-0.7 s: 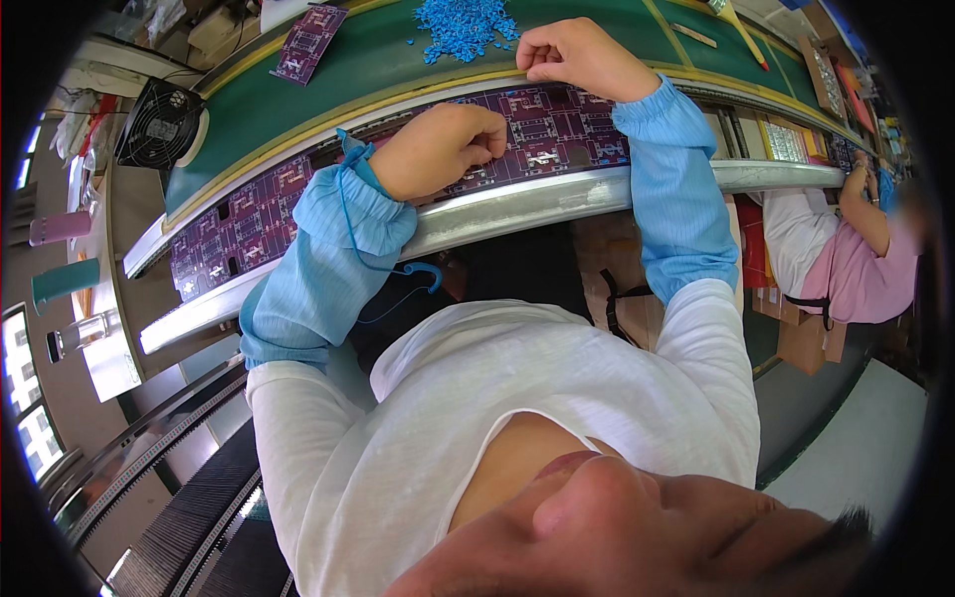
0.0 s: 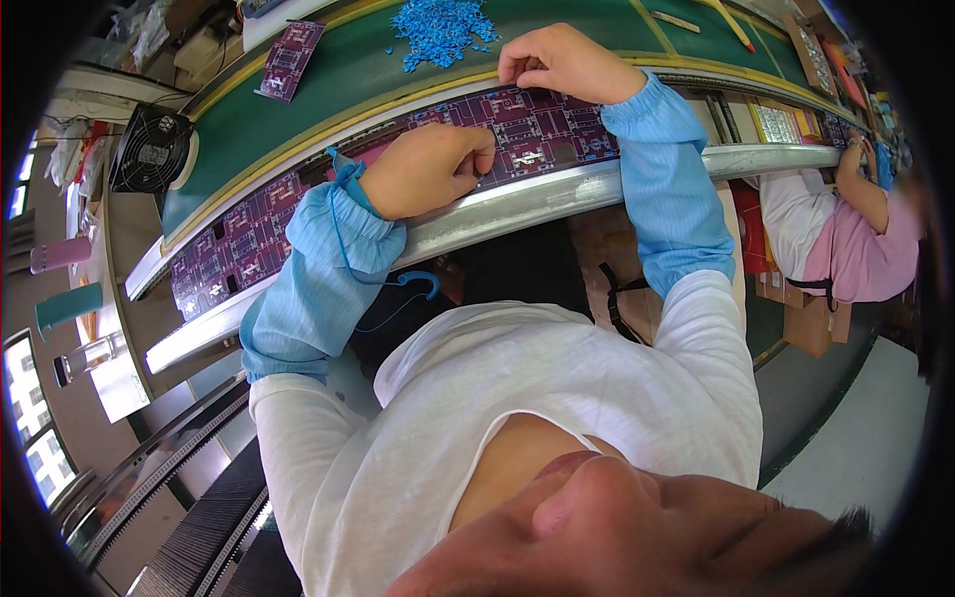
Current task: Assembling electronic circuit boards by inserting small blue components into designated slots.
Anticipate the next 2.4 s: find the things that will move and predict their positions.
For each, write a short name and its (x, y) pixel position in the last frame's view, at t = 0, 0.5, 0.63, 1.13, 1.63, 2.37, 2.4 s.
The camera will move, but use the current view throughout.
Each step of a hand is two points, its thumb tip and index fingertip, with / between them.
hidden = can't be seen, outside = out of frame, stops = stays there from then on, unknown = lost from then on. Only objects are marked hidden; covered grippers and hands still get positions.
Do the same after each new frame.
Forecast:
left hand: (469, 184)/(476, 169) (420, 56)/(405, 45) (423, 53)/(414, 47) (415, 42)/(409, 42) (408, 41)/(409, 31) stops
right hand: (515, 83)/(507, 76) (511, 81)/(504, 77) (512, 81)/(505, 74) (511, 82)/(505, 74) (478, 21)/(477, 20) stops

